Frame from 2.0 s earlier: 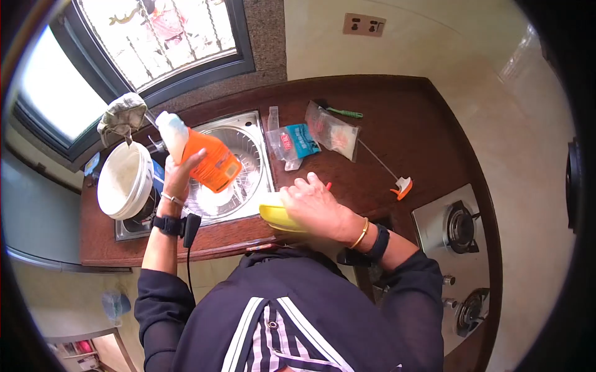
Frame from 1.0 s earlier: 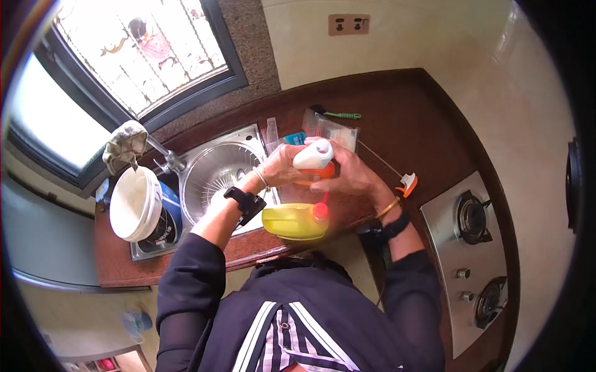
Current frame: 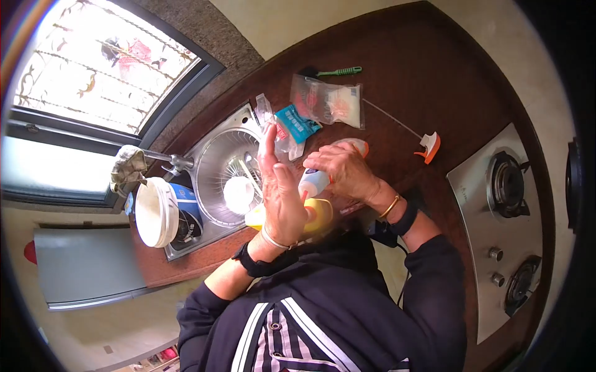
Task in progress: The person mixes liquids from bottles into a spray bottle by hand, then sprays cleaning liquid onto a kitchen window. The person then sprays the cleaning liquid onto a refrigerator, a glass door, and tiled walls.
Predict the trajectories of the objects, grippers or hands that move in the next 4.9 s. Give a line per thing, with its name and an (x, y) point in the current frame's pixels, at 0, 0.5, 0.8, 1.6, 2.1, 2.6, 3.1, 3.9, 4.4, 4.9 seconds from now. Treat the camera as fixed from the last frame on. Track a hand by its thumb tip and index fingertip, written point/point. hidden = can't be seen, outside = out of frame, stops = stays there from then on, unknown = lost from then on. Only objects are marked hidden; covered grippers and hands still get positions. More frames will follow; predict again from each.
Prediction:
orange spray bottle: (333, 164) (344, 143) (350, 144) (349, 151) (339, 173) (345, 154) (344, 158) (343, 154) (344, 167) (343, 158)
left hand: (286, 161)/(270, 127) (340, 179)/(326, 124) (346, 178)/(335, 128) (340, 178)/(333, 131) (298, 175)/(293, 138) (301, 157)/(288, 128) (314, 167)/(303, 134) (319, 167)/(310, 136) (310, 168)/(304, 145) (315, 166)/(303, 134)
right hand: (317, 184)/(309, 166) (317, 175)/(310, 161) (322, 175)/(316, 166) (319, 180)/(314, 170) (320, 190)/(314, 172) (317, 185)/(312, 164) (320, 176)/(317, 170) (319, 173)/(314, 166) (322, 185)/(317, 168) (319, 177)/(313, 167)

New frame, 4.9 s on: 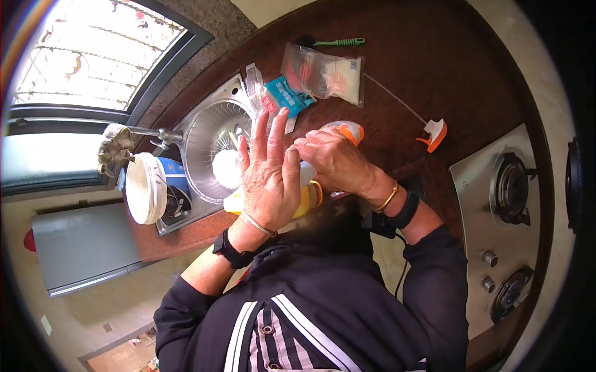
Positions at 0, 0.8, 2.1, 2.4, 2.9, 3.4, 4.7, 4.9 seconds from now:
orange spray bottle: (333, 142) (329, 164) (346, 127) (344, 137) (345, 136) (345, 136) (207, 247) (149, 241)
yellow detergent jug with red pump: (298, 200) (298, 200) (277, 203) (277, 199) (278, 174) (292, 156) (286, 157) (286, 157)
left hand: (295, 153)/(284, 115) (289, 160)/(277, 120) (261, 221)/(251, 190) (254, 210)/(245, 198) (254, 184)/(242, 176) (271, 165)/(258, 155) (177, 188)/(178, 173) (151, 199)/(157, 182)
right hand: (305, 161)/(298, 151) (302, 184)/(296, 160) (335, 136)/(346, 97) (361, 141)/(388, 105) (435, 134)/(448, 119) (428, 134)/(448, 117) (212, 242)/(216, 194) (146, 220)/(143, 196)

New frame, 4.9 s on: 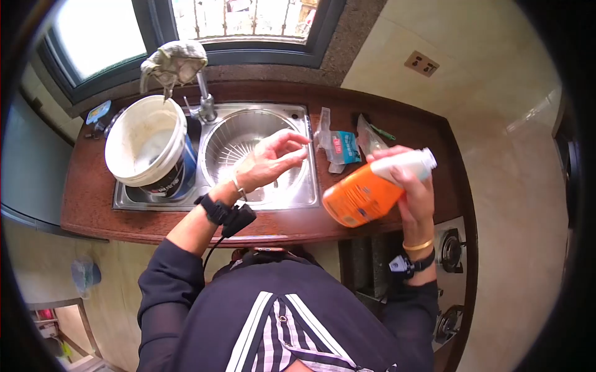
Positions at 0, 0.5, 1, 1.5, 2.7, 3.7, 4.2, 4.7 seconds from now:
orange spray bottle: (371, 191) (255, 125) (150, 124) (135, 136) (149, 130) (153, 132) (151, 132) (123, 122)
left hand: (305, 154)/(309, 144) (279, 149)/(248, 98) (151, 100)/(144, 102) (143, 115)/(133, 109) (161, 118)/(154, 106) (164, 123)/(159, 111) (164, 122)/(157, 111) (127, 116)/(126, 104)
right hand: (394, 171)/(389, 153) (243, 96)/(249, 88) (211, 114)/(217, 92) (198, 107)/(195, 105) (181, 104)/(186, 102) (178, 105)/(184, 104) (180, 100)/(184, 100) (189, 99)/(186, 96)

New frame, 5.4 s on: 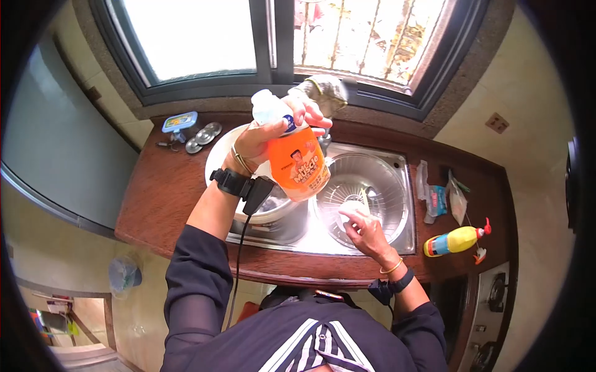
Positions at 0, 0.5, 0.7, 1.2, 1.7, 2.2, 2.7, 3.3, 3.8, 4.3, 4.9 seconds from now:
orange spray bottle: (292, 154) (405, 173) (438, 185) (422, 224) (426, 246) (423, 243) (425, 248) (426, 253) (426, 259) (434, 263) (434, 261)
orange and white spray head with tube: (481, 255) (481, 255) (481, 254) (481, 253) (508, 255) (534, 244) (526, 238) (458, 247) (445, 252) (448, 255) (454, 258)
left hand: (283, 125)/(297, 123) (409, 138)/(411, 144) (444, 162)/(440, 157) (427, 206)/(424, 200) (435, 238)/(432, 231) (432, 245)/(426, 227) (436, 252)/(428, 234) (434, 256)/(429, 238) (435, 260)/(436, 244) (443, 265)/(446, 249) (443, 265)/(445, 247)
right hand: (350, 225)/(344, 213) (462, 257)/(466, 246) (514, 239)/(515, 233) (478, 253)/(486, 248) (505, 254)/(509, 247) (526, 253)/(532, 230) (520, 243)/(521, 221) (461, 250)/(455, 235) (449, 255)/(442, 248) (449, 259)/(445, 244) (459, 247)/(457, 224)

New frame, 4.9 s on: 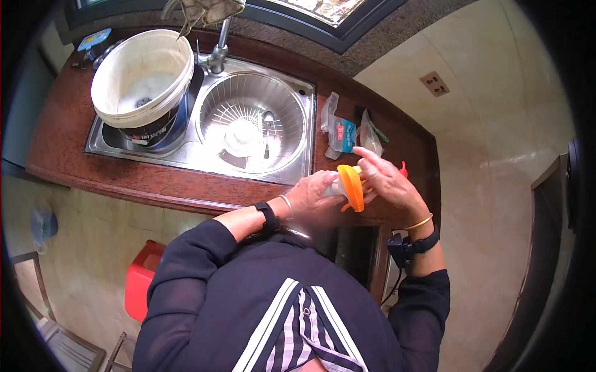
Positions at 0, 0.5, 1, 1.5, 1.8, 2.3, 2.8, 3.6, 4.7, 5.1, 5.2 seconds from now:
orange spray bottle: (326, 192) (321, 193) (323, 193) (318, 179) (329, 168) (319, 167) (302, 175) (305, 178) (320, 195) (322, 189) (327, 170)
orange and white spray head with tube: (349, 187) (339, 194) (343, 179) (342, 160) (354, 154) (338, 133) (331, 130) (330, 135) (353, 155) (334, 114) (332, 108)
left hand: (339, 200)/(341, 177) (333, 201)/(337, 183) (330, 197)/(335, 184) (326, 189)/(335, 177) (338, 168)/(336, 155) (336, 158)/(329, 149) (332, 162)/(333, 150) (325, 166)/(327, 158) (341, 191)/(348, 170) (345, 157)/(344, 146) (352, 143)/(344, 135)
right hand: (357, 173)/(357, 148) (347, 192)/(340, 181) (349, 199)/(352, 167) (334, 182)/(331, 159) (320, 152)/(340, 136) (329, 153)/(331, 134) (333, 174)/(334, 146) (312, 158)/(316, 141) (335, 161)/(322, 140) (322, 181)/(340, 136) (303, 190)/(343, 142)

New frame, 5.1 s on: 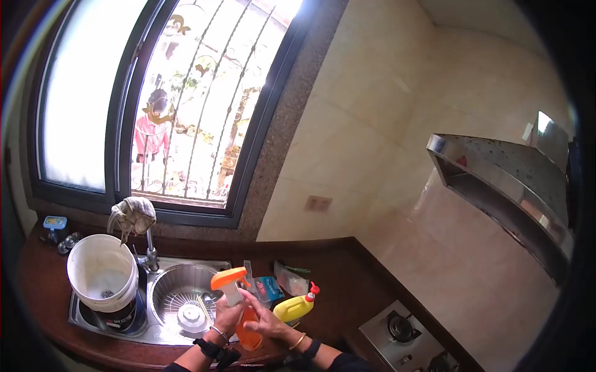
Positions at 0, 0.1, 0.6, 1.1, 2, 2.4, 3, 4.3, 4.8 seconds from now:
orange spray bottle: (247, 327) (243, 315) (254, 319) (237, 316) (211, 312) (231, 310) (143, 246) (72, 117) (53, 197)
orange and white spray head with tube: (229, 280) (227, 277) (228, 279) (216, 274) (215, 251) (255, 262) (151, 159) (87, 44) (53, 129)
left hand: (249, 302)/(247, 296) (246, 292)/(241, 289) (248, 282)/(244, 278) (236, 281)/(231, 274) (218, 335)/(209, 309) (228, 335)/(216, 322) (148, 312)/(131, 290) unknown
right hand: (241, 322)/(242, 291) (236, 333)/(247, 294) (239, 319)/(250, 294) (225, 314)/(230, 291) (214, 322)/(199, 293) (244, 280)/(235, 258) (134, 182)/(131, 147) (71, 65)/(83, 48) (46, 152)/(49, 141)

